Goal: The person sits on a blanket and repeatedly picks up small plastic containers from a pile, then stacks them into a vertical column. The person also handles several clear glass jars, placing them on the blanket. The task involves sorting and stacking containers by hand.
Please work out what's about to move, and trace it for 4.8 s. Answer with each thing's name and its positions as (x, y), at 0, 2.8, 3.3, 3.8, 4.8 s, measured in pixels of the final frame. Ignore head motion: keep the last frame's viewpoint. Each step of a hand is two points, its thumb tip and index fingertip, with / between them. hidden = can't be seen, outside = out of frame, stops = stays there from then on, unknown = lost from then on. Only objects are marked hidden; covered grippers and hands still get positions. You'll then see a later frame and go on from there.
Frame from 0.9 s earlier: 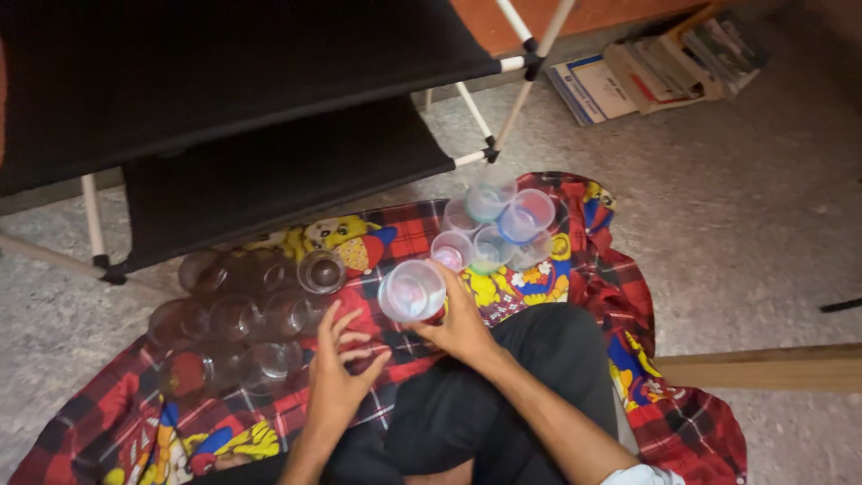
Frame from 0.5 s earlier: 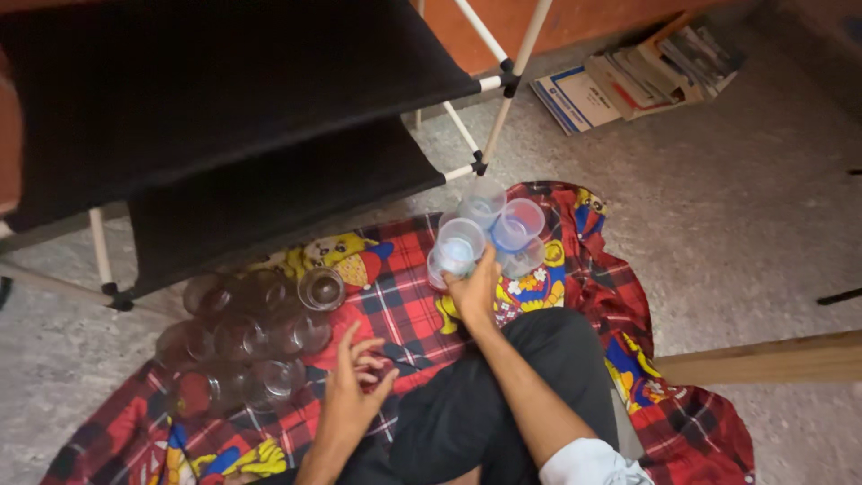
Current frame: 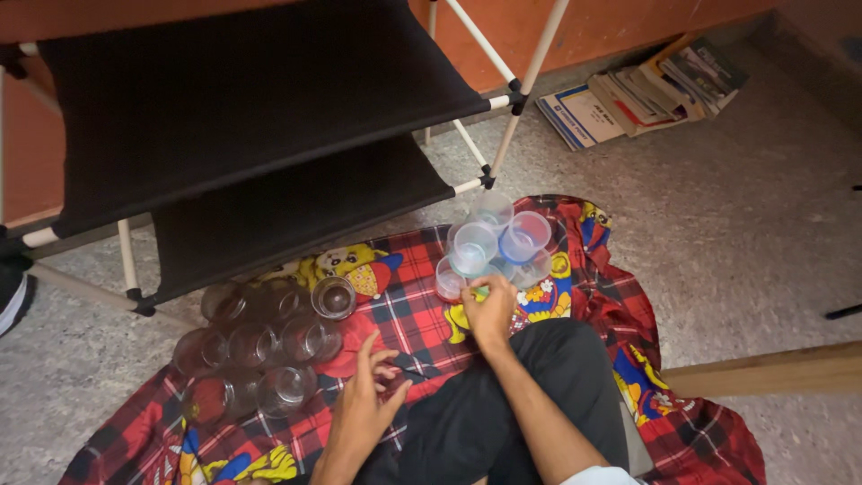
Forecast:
clear plastic container with teal lid: hidden outside outside outside (368, 388)
left hand: (408, 385)/(374, 332) (414, 394)/(385, 338) (413, 389)/(383, 334) (402, 386)/(372, 334) (381, 421)/(368, 367)

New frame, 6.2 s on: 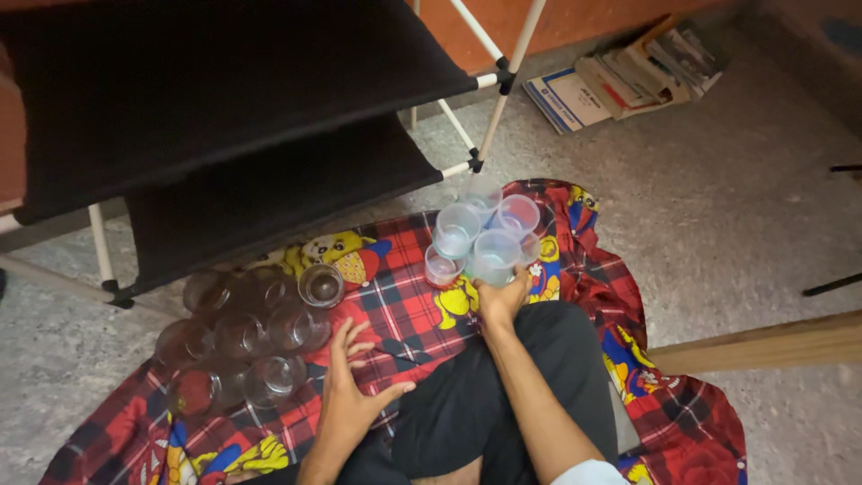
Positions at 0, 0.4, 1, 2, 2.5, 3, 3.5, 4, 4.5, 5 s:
clear plastic container with teal lid: (494, 256) (489, 253) (487, 243) (479, 252) (473, 258) stops
clear plastic container with blue lid: outside outside outside outside outside (241, 201) (403, 354) (383, 375) (376, 382) (366, 368)
left hand: (410, 387)/(347, 319) (410, 388)/(348, 320) (412, 389)/(350, 320) (402, 371)/(350, 321) (396, 371)/(349, 323) (389, 370)/(340, 322) (401, 397)/(354, 332) (379, 400)/(363, 346) (373, 418)/(354, 367) (398, 396)/(351, 335)
right hand: (476, 279)/(517, 263) (475, 274)/(509, 259) (478, 271)/(504, 260) (436, 187)/(455, 163) unknown

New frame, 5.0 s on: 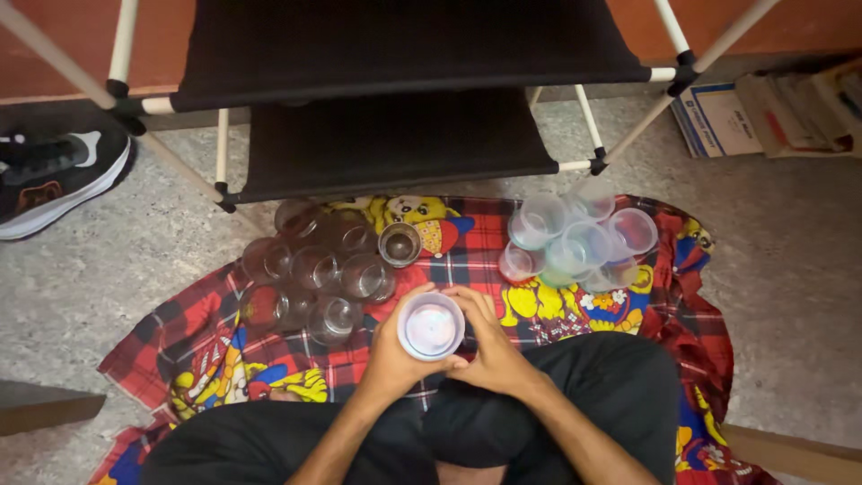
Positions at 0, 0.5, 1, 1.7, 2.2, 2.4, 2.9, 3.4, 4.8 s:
clear plastic container with blue lid: (431, 326) (469, 306) (642, 207) (591, 193) (581, 194) stops
left hand: (464, 365)/(432, 291) (468, 377)/(419, 278) (458, 355)/(421, 282) (459, 348)/(426, 284) (459, 349)/(426, 287) (457, 345)/(429, 283) (461, 353)/(450, 291) (459, 341)/(444, 283) (459, 361)/(432, 284)
right hand: (443, 368)/(446, 301) (472, 345)/(491, 276) (607, 230)/(663, 203) (573, 221)/(621, 190) (582, 221)/(638, 192) (600, 191)/(631, 174) (402, 131)/(409, 81) (402, 112)/(399, 84) (441, 359)/(455, 294)

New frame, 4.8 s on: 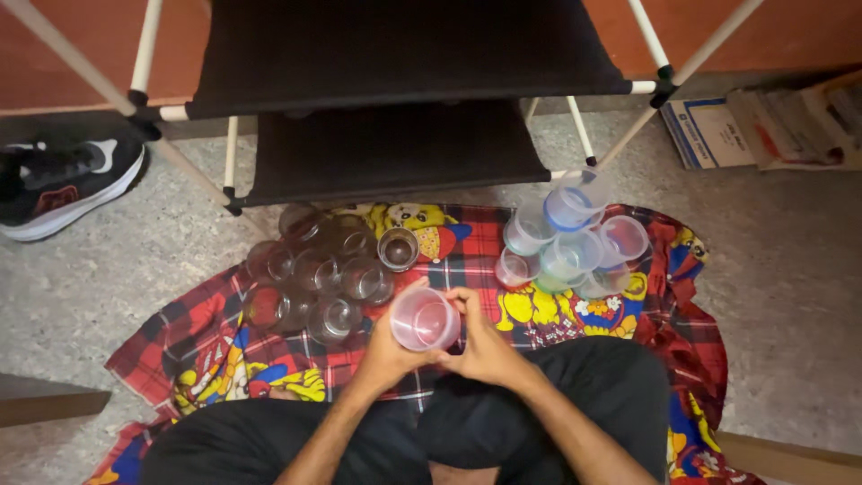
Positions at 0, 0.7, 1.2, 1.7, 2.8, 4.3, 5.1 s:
clear plastic container with red lid: (424, 321) (448, 310) (628, 232) (618, 224) (629, 223) stops
clear plastic container with red lid: hidden hidden hidden hidden hidden (419, 333) (577, 260)
left hand: (450, 356)/(425, 281) (458, 368)/(416, 275) (448, 346)/(419, 282) (448, 346)/(419, 281) (440, 330)/(416, 273) (450, 362)/(421, 303) (451, 368)/(408, 284)
right hand: (433, 356)/(447, 292) (453, 345)/(468, 283) (599, 251)/(649, 228) (591, 249)/(640, 219) (428, 100)/(433, 69) (428, 375)/(430, 308) (543, 276)/(600, 258)

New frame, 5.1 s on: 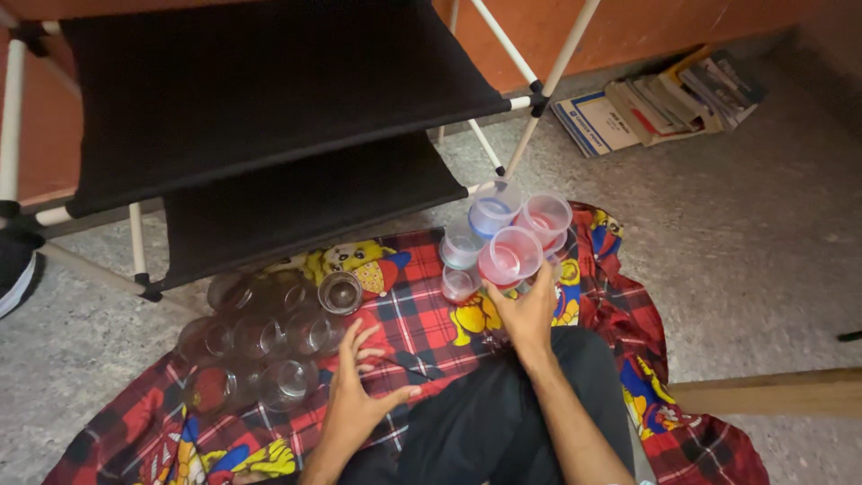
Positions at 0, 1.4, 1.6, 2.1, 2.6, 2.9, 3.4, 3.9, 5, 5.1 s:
clear plastic container with red lid: (510, 259) (500, 244) (510, 239) (523, 239) (521, 244) (523, 244) (524, 240) (508, 244) stops
clear plastic container with teal lid: hidden hidden hidden hidden hidden hidden hidden hidden (318, 221) (362, 298)
left hand: (417, 392)/(357, 319) (435, 337)/(405, 298) (444, 250)/(422, 238) (435, 242)/(441, 242) (441, 255)/(434, 247) (448, 260)/(442, 250) (450, 261)/(448, 254) (458, 322)/(440, 295) (383, 362)/(353, 323) (383, 371)/(338, 323)
right hand: (485, 281)/(531, 252) (491, 270)/(528, 251) (501, 269)/(535, 252) (509, 267)/(545, 251) (505, 277)/(551, 254) (506, 275)/(548, 255) (506, 272)/(550, 252) (500, 288)/(521, 280) (324, 244)/(355, 193) (369, 300)/(388, 264)

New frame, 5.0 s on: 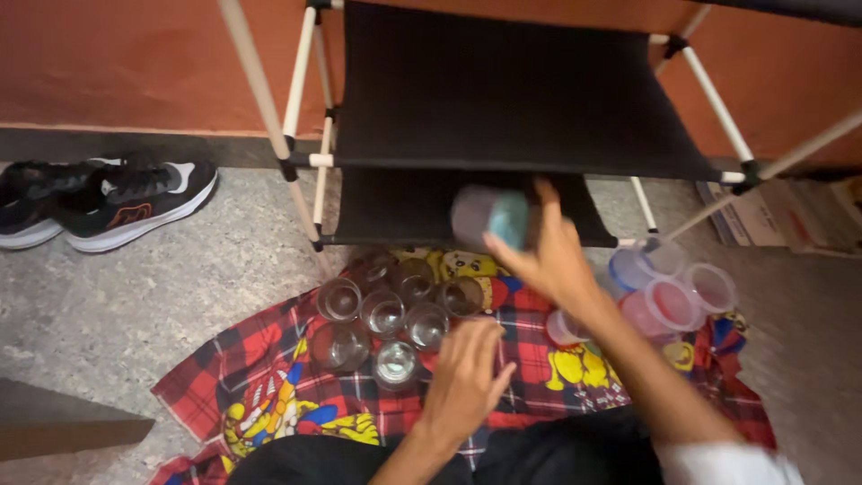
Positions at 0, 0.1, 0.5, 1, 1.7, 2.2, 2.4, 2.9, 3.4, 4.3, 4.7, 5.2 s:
clear plastic container with teal lid: (490, 218) (514, 306) (511, 403) (515, 381) (612, 333) (714, 257) (712, 265) (730, 268) stops
clear plastic container with blue lid: hidden hidden hidden hidden hidden hidden hidden hidden hidden (510, 415) (517, 392) (588, 354)
left hand: (517, 375)/(501, 328) (519, 385)/(495, 324) (502, 430)/(500, 377) (539, 435)/(518, 339) (538, 429)/(498, 322) (532, 414)/(499, 324) (529, 404)/(497, 326) (518, 405)/(503, 363) (513, 405)/(502, 376) (498, 451)/(502, 393) (547, 436)/(524, 352) (543, 444)/(493, 334)
right hand: (494, 243)/(534, 203) (522, 311)/(544, 281) (518, 438)/(515, 373) (532, 419)/(553, 362) (585, 365)/(641, 319) (681, 288)/(755, 259) (677, 296)/(758, 268) (484, 282)/(499, 235) (380, 149)/(386, 123) (537, 441)/(523, 392) (519, 428)/(537, 364) (570, 391)/(619, 337)

